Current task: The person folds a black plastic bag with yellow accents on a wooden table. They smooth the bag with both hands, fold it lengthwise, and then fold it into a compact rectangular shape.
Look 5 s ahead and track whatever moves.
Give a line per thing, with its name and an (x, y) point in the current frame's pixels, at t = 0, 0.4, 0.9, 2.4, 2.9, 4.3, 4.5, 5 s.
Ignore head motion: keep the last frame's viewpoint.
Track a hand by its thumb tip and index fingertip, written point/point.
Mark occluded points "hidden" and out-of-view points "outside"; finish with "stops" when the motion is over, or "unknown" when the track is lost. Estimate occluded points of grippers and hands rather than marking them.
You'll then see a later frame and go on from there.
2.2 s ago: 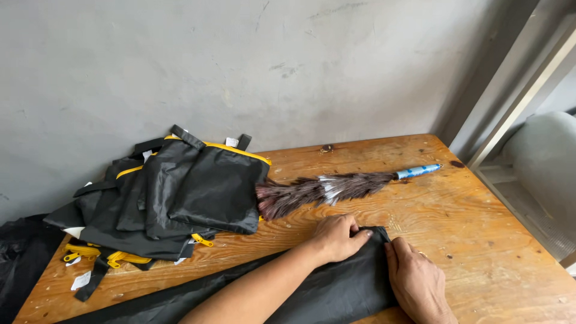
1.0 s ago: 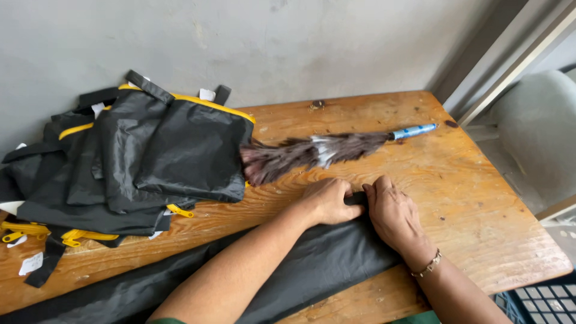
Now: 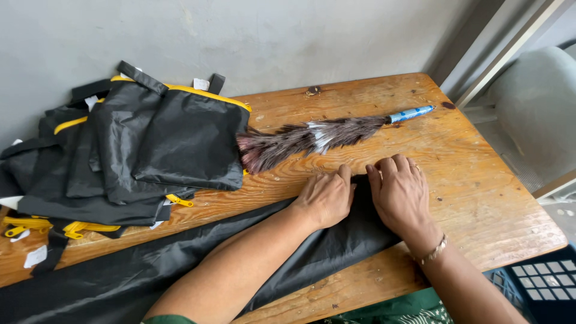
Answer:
long folded black plastic bag: (162, 265) (154, 272) (160, 270) (258, 288) (275, 276) (285, 267) (281, 269) (281, 265)
left hand: (355, 185)/(345, 181) (351, 183)/(343, 182) (331, 196)/(316, 192) (325, 206)/(311, 201) (328, 206)/(318, 200) (307, 212)/(295, 210) stops
right hand: (368, 168)/(381, 172) (343, 194)/(350, 163) (346, 198)/(355, 166) (357, 206)/(356, 172) (332, 224)/(329, 186) (352, 212)/(372, 174) (299, 245)/(304, 201) (320, 225)/(331, 183)

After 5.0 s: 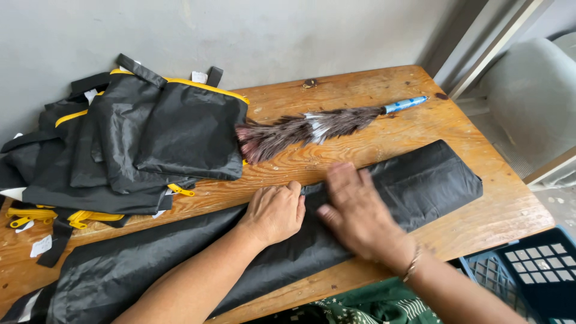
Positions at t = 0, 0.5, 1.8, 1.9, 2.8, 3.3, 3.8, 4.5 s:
long folded black plastic bag: (281, 250) (281, 248) (272, 215) (329, 209) (270, 215) (303, 212) (296, 222) (288, 234)
left hand: (304, 198)/(291, 199) (296, 198)/(285, 200) (349, 204)/(317, 173) (322, 208)/(291, 178) (342, 204)/(312, 175) (295, 197)/(264, 170) (294, 187)/(285, 188) (294, 188)/(282, 184)
right hand: (318, 211)/(328, 170) (343, 198)/(342, 165) (358, 190)/(368, 157) (358, 190)/(369, 157) (359, 191)/(370, 157) (357, 192)/(368, 158) (359, 195)/(367, 159) (303, 226)/(304, 183)

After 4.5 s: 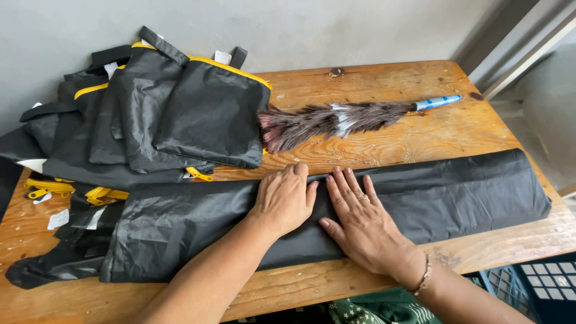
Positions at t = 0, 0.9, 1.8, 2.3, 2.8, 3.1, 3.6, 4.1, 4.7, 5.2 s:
long folded black plastic bag: (306, 229) (309, 222) (341, 205) (356, 208) (364, 207) (411, 201) (412, 201) (443, 202) (449, 199) (434, 197)
left hand: (315, 183)/(303, 177) (297, 187)/(291, 183) (358, 212)/(322, 174) (355, 202)/(331, 167) (342, 206)/(322, 170) (326, 205)/(309, 171) (310, 205)/(290, 172) (306, 209)/(287, 176) stops
right hand: (322, 223)/(328, 179) (363, 204)/(372, 162) (364, 205)/(374, 162) (361, 216)/(355, 181) (369, 207)/(375, 168) (348, 216)/(345, 177) (330, 216)/(330, 174) (376, 209)/(380, 170) (372, 203)/(379, 164) (309, 234)/(315, 187)

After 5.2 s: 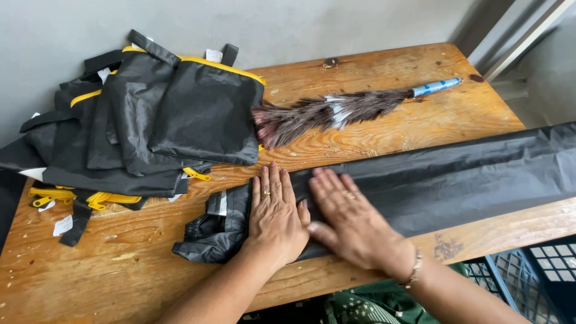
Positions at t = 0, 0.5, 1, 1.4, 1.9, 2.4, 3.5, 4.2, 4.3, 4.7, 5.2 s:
long folded black plastic bag: (432, 184) (434, 184) (425, 188) (425, 186) (424, 188) (429, 188) (435, 187) (435, 187) (435, 188) (439, 188) (464, 183)
left hand: (304, 205)/(282, 170) (305, 204)/(283, 169) (304, 206)/(282, 171) (289, 203)/(282, 172) (288, 197)/(272, 180) (276, 186)/(262, 180) (267, 177)/(277, 176) (296, 176)/(307, 166) (296, 176)/(307, 169) (303, 196)/(313, 184) (316, 183)/(313, 183)
right hand: (307, 228)/(310, 180) (319, 231)/(327, 180) (307, 258)/(306, 208) (307, 260)/(296, 224) (295, 269)/(289, 229) (283, 270)/(289, 233) (301, 251)/(297, 241) (305, 257)/(300, 237) (292, 260)/(302, 231) (298, 255)/(303, 231) (303, 244)/(310, 228)

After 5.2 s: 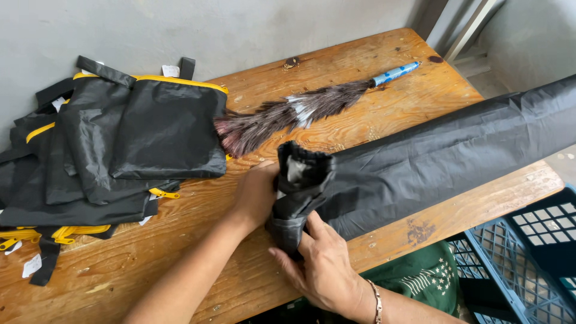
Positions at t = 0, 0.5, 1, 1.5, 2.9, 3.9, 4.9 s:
long folded black plastic bag: (423, 167) (437, 156) (423, 153) (424, 153) (425, 145) (389, 176) (386, 174)
left hand: (286, 185)/(284, 186) (309, 179)/(287, 186) (293, 178)/(268, 189) (313, 191)/(300, 178) (373, 220)/(331, 165) (308, 231)/(298, 181) (327, 226)/(293, 182)
right hand: (273, 250)/(279, 233) (331, 250)/(307, 229) (335, 221)/(324, 217) (336, 223)/(319, 214) (374, 219)/(343, 180) (309, 224)/(304, 186) (318, 214)/(315, 175)

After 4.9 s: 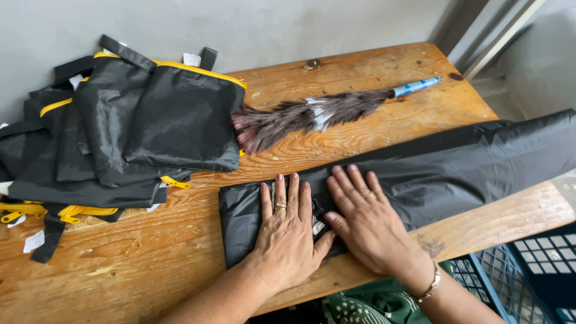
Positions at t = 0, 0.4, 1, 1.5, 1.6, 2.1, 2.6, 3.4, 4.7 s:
long folded black plastic bag: (400, 184) (402, 191) (377, 193) (364, 183) (366, 179) (370, 185) (358, 203) (349, 203) (354, 208)
left hand: (334, 232)/(305, 184) (326, 225)/(303, 183) (313, 219)/(290, 180) (304, 215)/(280, 177) (304, 214)/(280, 178) (310, 202)/(280, 180) (314, 201)/(305, 167) (323, 204)/(305, 167) (326, 208)/(312, 174)
right hand: (327, 218)/(328, 179) (326, 215)/(327, 178) (311, 235)/(309, 188) (316, 224)/(308, 185) (316, 211)/(312, 172) (311, 211)/(313, 168) (324, 201)/(320, 162) (220, 209)/(185, 192) (210, 231)/(211, 221)

